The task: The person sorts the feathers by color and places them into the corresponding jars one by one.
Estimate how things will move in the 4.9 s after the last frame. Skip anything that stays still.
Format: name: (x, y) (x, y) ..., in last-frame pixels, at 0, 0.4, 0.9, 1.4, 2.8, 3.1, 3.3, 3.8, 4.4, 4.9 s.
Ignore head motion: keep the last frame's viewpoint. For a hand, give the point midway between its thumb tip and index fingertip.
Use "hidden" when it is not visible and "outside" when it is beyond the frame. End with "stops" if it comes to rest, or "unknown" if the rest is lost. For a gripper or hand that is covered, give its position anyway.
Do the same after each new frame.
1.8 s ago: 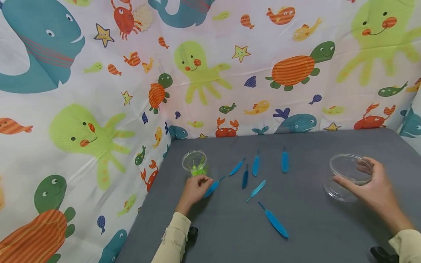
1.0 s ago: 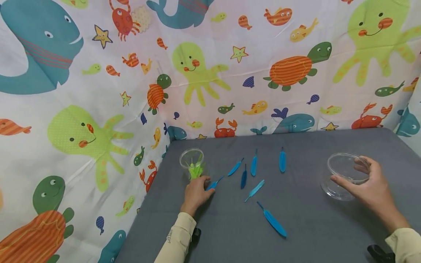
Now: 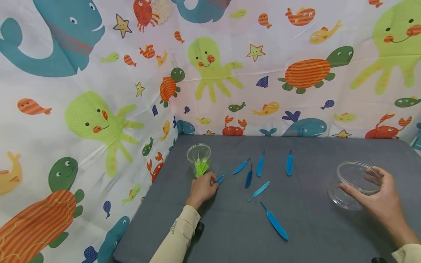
blue feather: (220, 180) (223, 176) (237, 169) (256, 160) (333, 156) (341, 158) (344, 160) hidden hidden hidden
large clear jar: (353, 186) (353, 187) (346, 189) stops
left hand: (219, 182) (224, 178) (238, 169) (257, 164) (334, 162) (343, 164) (346, 165) (345, 168) (331, 158) (299, 146)
right hand: (358, 175) (358, 176) (348, 178) stops

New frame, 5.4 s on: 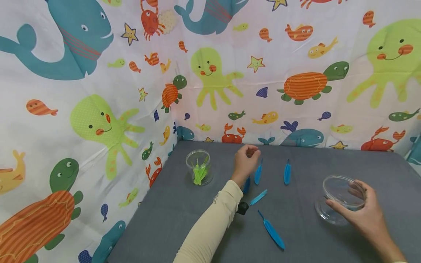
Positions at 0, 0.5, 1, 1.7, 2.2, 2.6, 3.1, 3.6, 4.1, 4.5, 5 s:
slim blue feather: (239, 172) (239, 172) (239, 172) (242, 170) (243, 170) (244, 169) (248, 159) (259, 151) (266, 151) (275, 152) (289, 157)
left hand: (260, 150) (247, 156) (244, 162) (242, 170) (243, 174) (243, 174) (248, 161) (261, 154) (268, 154) (278, 156) (291, 162)

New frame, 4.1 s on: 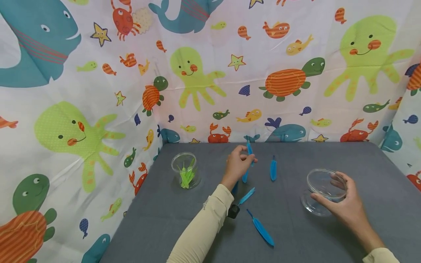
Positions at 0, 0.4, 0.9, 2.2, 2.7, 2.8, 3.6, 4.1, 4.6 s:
slim blue feather: (250, 150) (259, 151) (273, 155) (306, 159) (327, 166) (323, 176) (323, 202) stops
left hand: (253, 152) (263, 154) (275, 159) (305, 165) (325, 172) (326, 172) (303, 163) (279, 161) (264, 162)

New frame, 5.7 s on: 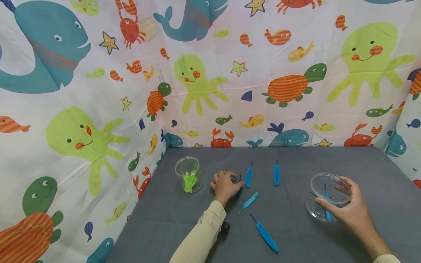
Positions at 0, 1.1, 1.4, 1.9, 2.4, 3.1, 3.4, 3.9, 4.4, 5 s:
dark blue feather: (239, 183) (242, 185) (247, 179) (257, 170) (267, 169) (281, 168) (292, 167) (305, 164) (321, 167) (328, 172)
left hand: (241, 180) (242, 189) (248, 183) (260, 173) (267, 172) (285, 171) (295, 170) (307, 168) (323, 173) (329, 177)

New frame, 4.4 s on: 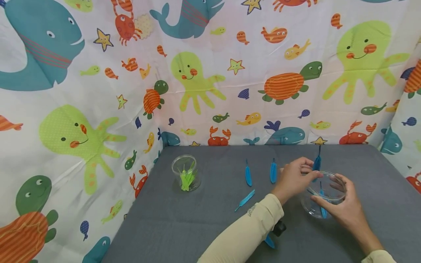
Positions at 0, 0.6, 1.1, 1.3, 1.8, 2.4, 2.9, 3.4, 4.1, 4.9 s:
dark blue feather: (317, 164) (324, 169) (328, 181) (324, 195) stops
left hand: (319, 170) (324, 174) (327, 175) (326, 173) (310, 166) (296, 164) (277, 164) (258, 168) (250, 175) (250, 174)

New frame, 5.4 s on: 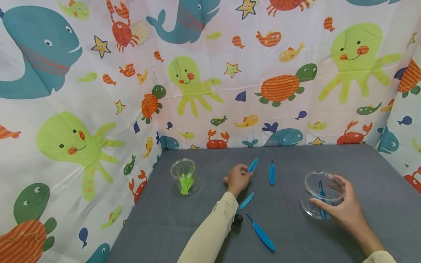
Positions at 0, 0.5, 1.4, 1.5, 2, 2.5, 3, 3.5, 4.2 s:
bright blue feather: (253, 166) (260, 160) (277, 156) (279, 155) (297, 156) (309, 158) (316, 163) (322, 200) (322, 200)
left hand: (252, 171) (263, 167) (280, 163) (283, 162) (299, 163) (310, 166) (317, 171) (313, 169) (294, 163)

